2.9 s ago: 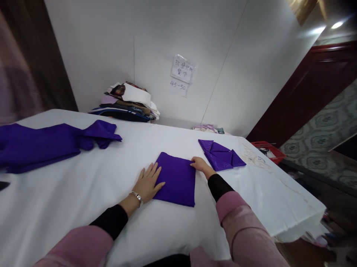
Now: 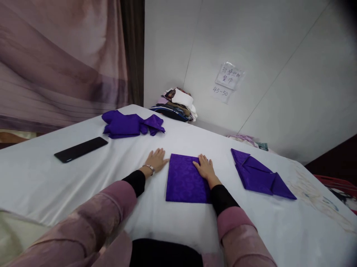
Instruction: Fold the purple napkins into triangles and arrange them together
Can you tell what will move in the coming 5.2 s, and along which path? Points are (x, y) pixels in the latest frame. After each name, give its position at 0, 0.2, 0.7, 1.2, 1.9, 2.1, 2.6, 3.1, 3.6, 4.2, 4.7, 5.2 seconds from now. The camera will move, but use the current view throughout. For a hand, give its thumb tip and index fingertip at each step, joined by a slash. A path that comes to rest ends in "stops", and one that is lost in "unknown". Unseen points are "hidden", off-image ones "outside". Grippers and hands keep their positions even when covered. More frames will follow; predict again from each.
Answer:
purple cloth napkin: (187, 179) (188, 179) (190, 174) (189, 179) (189, 174) (187, 173) (185, 172) (186, 173) (188, 177) (179, 176) stops
left hand: (168, 159)/(166, 152) (163, 161)/(162, 157) (169, 186)/(174, 183) (166, 190)/(174, 188) (170, 185)/(174, 186) (166, 176)/(169, 177) (163, 173)/(167, 173) (176, 192)/(184, 189) (183, 185)/(182, 188) (162, 189)/(166, 173) (151, 190)/(156, 177) (148, 190)/(154, 178)
right hand: (194, 162)/(199, 156) (194, 162)/(199, 156) (183, 195)/(184, 178) (199, 194)/(198, 180) (222, 203)/(216, 186) (213, 201)/(205, 184) (199, 196)/(192, 188) (203, 196)/(197, 190) (201, 191)/(197, 178) (190, 167)/(190, 169) (187, 163)/(185, 161) (186, 163)/(185, 160)

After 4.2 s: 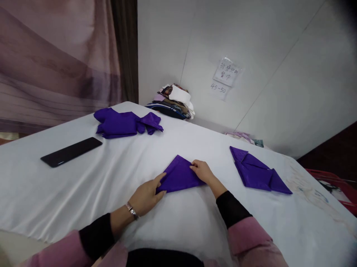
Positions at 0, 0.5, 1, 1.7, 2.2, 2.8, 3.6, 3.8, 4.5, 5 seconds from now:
purple cloth napkin: (180, 176) (178, 174) (178, 175) (177, 176) (180, 174) (187, 171) (183, 176) (184, 174) (177, 175) (179, 174)
left hand: (163, 190)/(166, 174) (151, 192)/(156, 178) (149, 192)/(154, 180) (144, 191)/(150, 182) (174, 178)/(178, 171) (186, 171)/(185, 161) (184, 173)/(186, 162) (186, 172)/(185, 162) (164, 162)/(161, 155) (171, 191)/(166, 172)
right hand: (191, 167)/(190, 168) (187, 162)/(185, 160) (186, 162)/(185, 159) (186, 164)/(185, 159) (185, 163)/(185, 157) (198, 163)/(196, 156) (180, 175)/(182, 160) (186, 174)/(187, 162) stops

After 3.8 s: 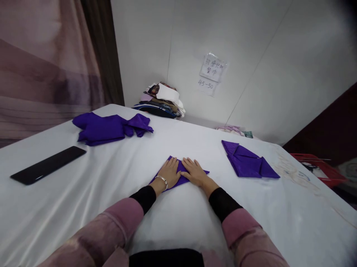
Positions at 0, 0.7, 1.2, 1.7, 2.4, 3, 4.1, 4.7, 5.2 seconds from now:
purple cloth napkin: (179, 173) (172, 175) (173, 174) (172, 175) (172, 175) (180, 173) (178, 175) (177, 175) (174, 174)
left hand: (180, 171)/(179, 161) (156, 164)/(153, 156) (166, 192)/(160, 174) (142, 200)/(141, 195) (139, 190)/(142, 188) (183, 174)/(177, 161) (179, 173)/(179, 159) (178, 172)/(177, 161) (170, 170)/(174, 164)

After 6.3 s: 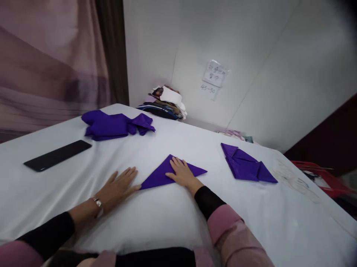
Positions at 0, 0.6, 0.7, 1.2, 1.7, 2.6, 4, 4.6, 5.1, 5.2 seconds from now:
purple cloth napkin: (168, 172) (167, 172) (168, 173) (179, 171) (176, 167) (179, 169) (172, 167) (171, 169) (166, 171) (165, 172)
left hand: (140, 184)/(140, 170) (140, 208)/(144, 185) (134, 204)/(136, 183) (179, 172)/(175, 159) (175, 174)/(173, 161) (179, 174)/(174, 161) (174, 183)/(172, 167) (174, 183)/(172, 167) (122, 189)/(122, 176) (126, 189)/(128, 182)
right hand: (166, 173)/(170, 160) (166, 174)/(169, 161) (166, 174)/(169, 161) (169, 172)/(170, 159) (178, 169)/(180, 156) (195, 173)/(195, 163) (177, 182)/(178, 167) (169, 183)/(169, 167) unknown

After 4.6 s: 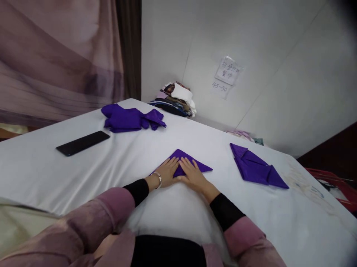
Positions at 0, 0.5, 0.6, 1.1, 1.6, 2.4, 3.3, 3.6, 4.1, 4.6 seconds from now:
purple cloth napkin: (181, 164) (176, 166) (175, 166) (176, 166) (173, 173) (178, 168) (181, 167) stops
left hand: (184, 178)/(181, 162) (137, 178)/(137, 166) (141, 178)/(142, 172) (145, 180)/(144, 182) (163, 169)/(172, 168) (164, 164)/(175, 166) (171, 164)/(172, 160) (171, 164)/(172, 160) (169, 162)/(169, 159) (168, 162)/(169, 161)

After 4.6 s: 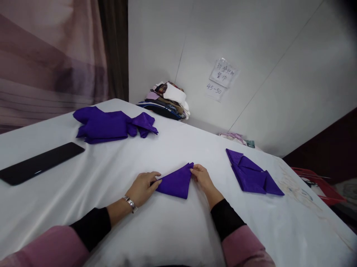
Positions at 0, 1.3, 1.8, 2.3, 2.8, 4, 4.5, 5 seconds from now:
left hand: (161, 180)/(162, 177) (155, 181)/(157, 176) (187, 201)/(188, 182) (187, 202)/(188, 182) (186, 202)/(188, 182) (159, 198)/(155, 182) (182, 178)/(184, 168) (183, 178)/(185, 169)
right hand: (190, 170)/(191, 170) (189, 168)/(190, 165) (189, 165)/(190, 167) (188, 163)/(189, 168) (180, 171)/(179, 163) (171, 181)/(171, 167) (196, 165)/(194, 164) (189, 164)/(189, 169)

